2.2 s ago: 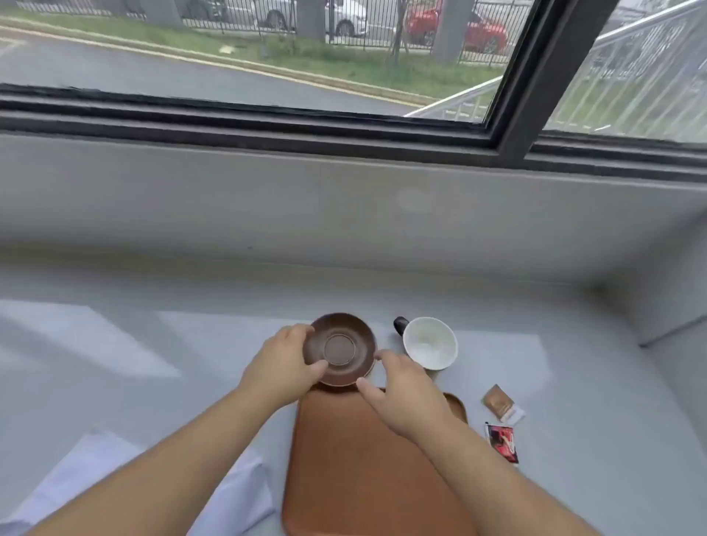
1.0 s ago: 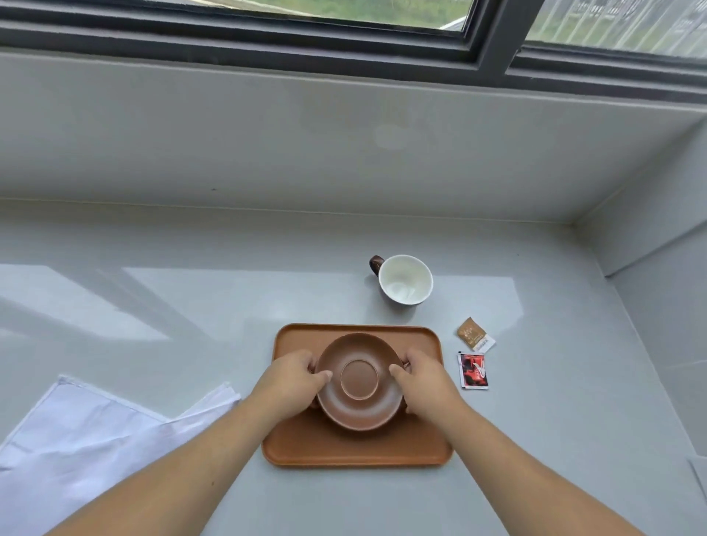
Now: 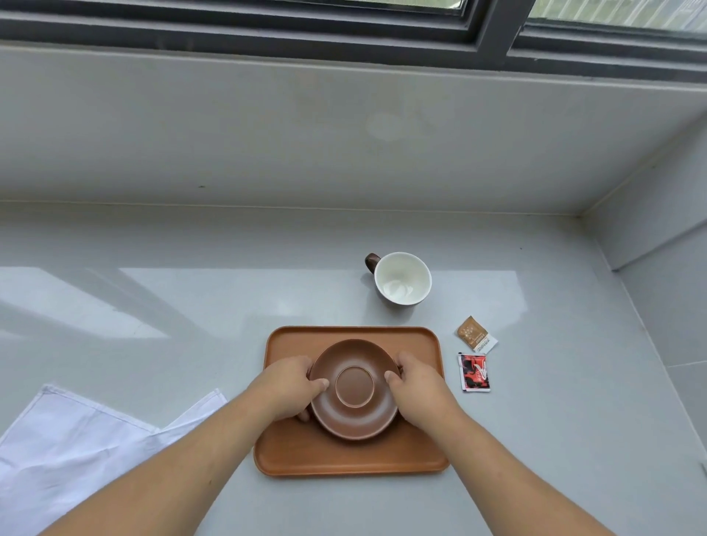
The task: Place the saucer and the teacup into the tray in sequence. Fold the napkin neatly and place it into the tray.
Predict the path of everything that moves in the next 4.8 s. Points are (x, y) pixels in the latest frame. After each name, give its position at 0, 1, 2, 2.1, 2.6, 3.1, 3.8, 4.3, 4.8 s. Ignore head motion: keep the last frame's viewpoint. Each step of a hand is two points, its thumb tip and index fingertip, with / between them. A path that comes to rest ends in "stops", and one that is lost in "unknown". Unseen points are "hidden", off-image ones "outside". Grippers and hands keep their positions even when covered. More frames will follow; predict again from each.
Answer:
brown teacup with white interior: (401, 280) (385, 316) (354, 380) (354, 381) (360, 377) stops
white cloth napkin: (88, 475) (88, 475) (88, 475) (88, 475) (88, 475) (88, 475) (88, 521) (57, 507) (110, 481)
left hand: (324, 379)/(313, 386) (345, 313)/(339, 311) (310, 383)/(307, 386) (309, 384)/(308, 385) (223, 420)/(218, 411) (71, 482)/(71, 472) (54, 496)/(72, 461) (99, 431)/(121, 382) (118, 421)/(107, 423)
right hand: (389, 369)/(394, 367) (410, 318)/(404, 314) (384, 376)/(380, 353) (384, 376)/(381, 357) (255, 410)/(260, 394) (147, 472)/(158, 438) (159, 465)/(158, 467) (133, 475)/(135, 469) (122, 452)/(161, 430)

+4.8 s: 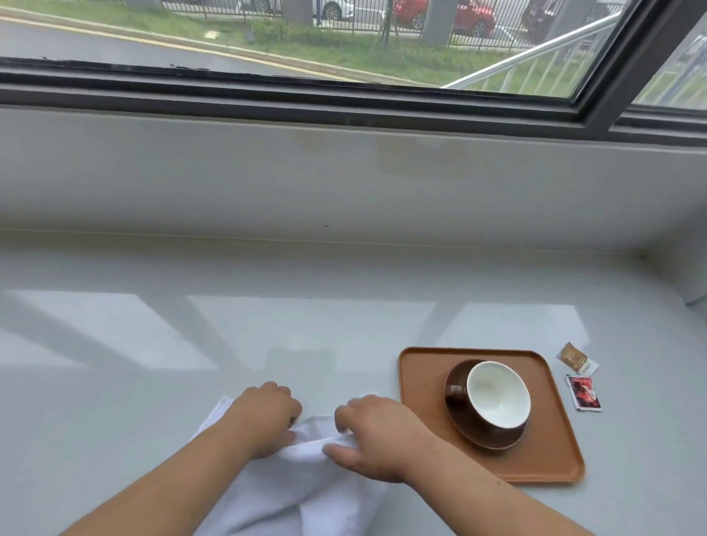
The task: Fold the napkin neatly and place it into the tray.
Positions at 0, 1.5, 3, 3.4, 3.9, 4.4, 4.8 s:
white cloth napkin: (295, 479) (235, 249) (257, 368) (261, 364) (256, 363) (258, 366) (252, 375)
left hand: (291, 425)/(284, 427) (76, 278)/(51, 280) (162, 345)/(155, 353) (169, 321)/(162, 331) (178, 382)/(173, 361) (150, 438)/(151, 423) (136, 417)/(136, 416)
right hand: (329, 445)/(346, 430) (407, 253)/(404, 251) (347, 330)/(348, 326) (353, 305)/(365, 308) (333, 351)/(336, 338) (354, 390)/(353, 389) (353, 395)/(357, 395)

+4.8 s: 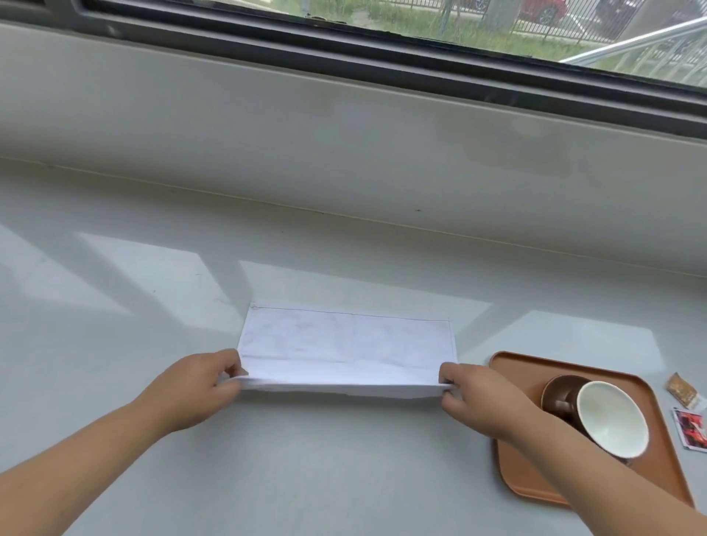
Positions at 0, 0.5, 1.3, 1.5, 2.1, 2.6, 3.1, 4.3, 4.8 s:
white cloth napkin: (346, 356) (347, 338) (344, 333) (348, 340) (358, 354) (370, 380) (403, 432) (413, 371) (416, 370)
left hand: (235, 381)/(232, 379) (252, 313)/(245, 319) (267, 314)/(254, 312) (262, 325)/(254, 322) (286, 383)/(293, 362) (277, 395)/(293, 390) (359, 516)/(390, 442) (399, 327)/(390, 334) (400, 393)/(395, 370)
right hand: (451, 394)/(457, 395) (452, 325)/(463, 335) (417, 343)/(418, 326) (373, 371)/(373, 353) (307, 447)/(305, 385) (345, 453)/(338, 447) (411, 510)/(405, 500) (440, 343)/(451, 357) (430, 417)/(435, 401)

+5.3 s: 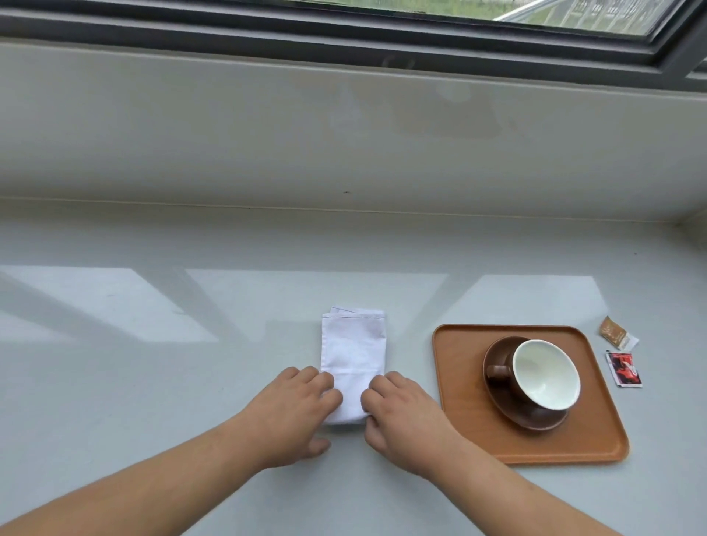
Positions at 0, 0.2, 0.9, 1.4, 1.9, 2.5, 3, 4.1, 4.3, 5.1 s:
white cloth napkin: (352, 367) (354, 394) (359, 375) (356, 369) (358, 374) (362, 387) (358, 410) (451, 395) (459, 401) (473, 411)
left hand: (323, 442)/(324, 407) (317, 445)/(323, 434) (336, 356)/(324, 365) (337, 345)/(324, 326) (330, 359)/(325, 347) (333, 372)/(336, 359) (341, 399)/(333, 394) (427, 404)/(422, 400) (438, 410)/(427, 415) (450, 418)/(427, 425)
right hand: (376, 416)/(379, 415) (377, 446)/(381, 441) (385, 370)/(391, 377) (383, 352)/(393, 360) (385, 352)/(396, 358) (379, 373)/(396, 371) (382, 405)/(388, 403) (458, 362)/(456, 359) (463, 364)/(465, 363) (470, 372)/(476, 370)

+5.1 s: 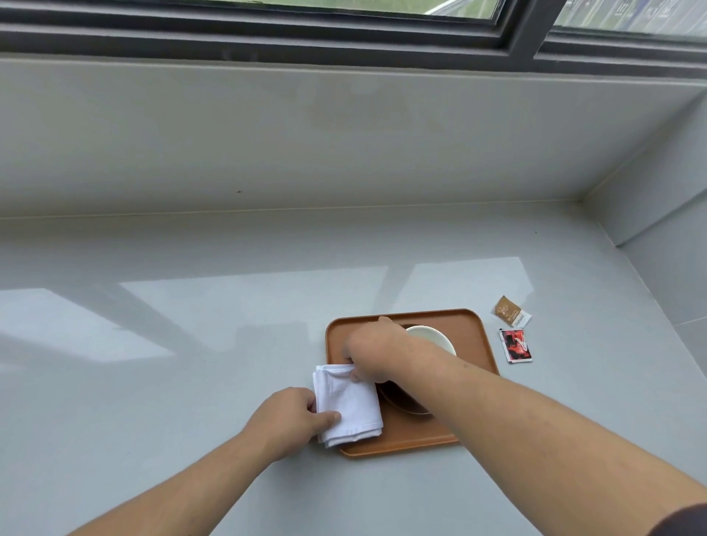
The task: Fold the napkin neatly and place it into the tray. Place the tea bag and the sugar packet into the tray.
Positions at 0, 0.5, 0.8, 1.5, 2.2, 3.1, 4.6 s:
white cloth napkin: (348, 404) (351, 407) (358, 406) (364, 408) (364, 410) (359, 404) (359, 404)
red and black tea bag: (515, 345) (515, 345) (515, 345) (515, 345) (515, 345) hidden (479, 315)
brown and white sugar packet: (511, 313) (511, 313) (511, 313) (511, 313) (511, 313) hidden (447, 311)
left hand: (333, 413)/(308, 423) (337, 418)/(309, 425) (345, 419)/(311, 426) (346, 435)/(319, 429) (348, 436)/(321, 428) (461, 308)/(453, 304) (446, 309)/(437, 304)
right hand: (356, 365)/(363, 362) (360, 366)/(365, 367) (364, 368)/(371, 363) (340, 375)/(364, 368) (335, 372)/(362, 373) (516, 318)/(512, 311) (485, 319)/(491, 319)

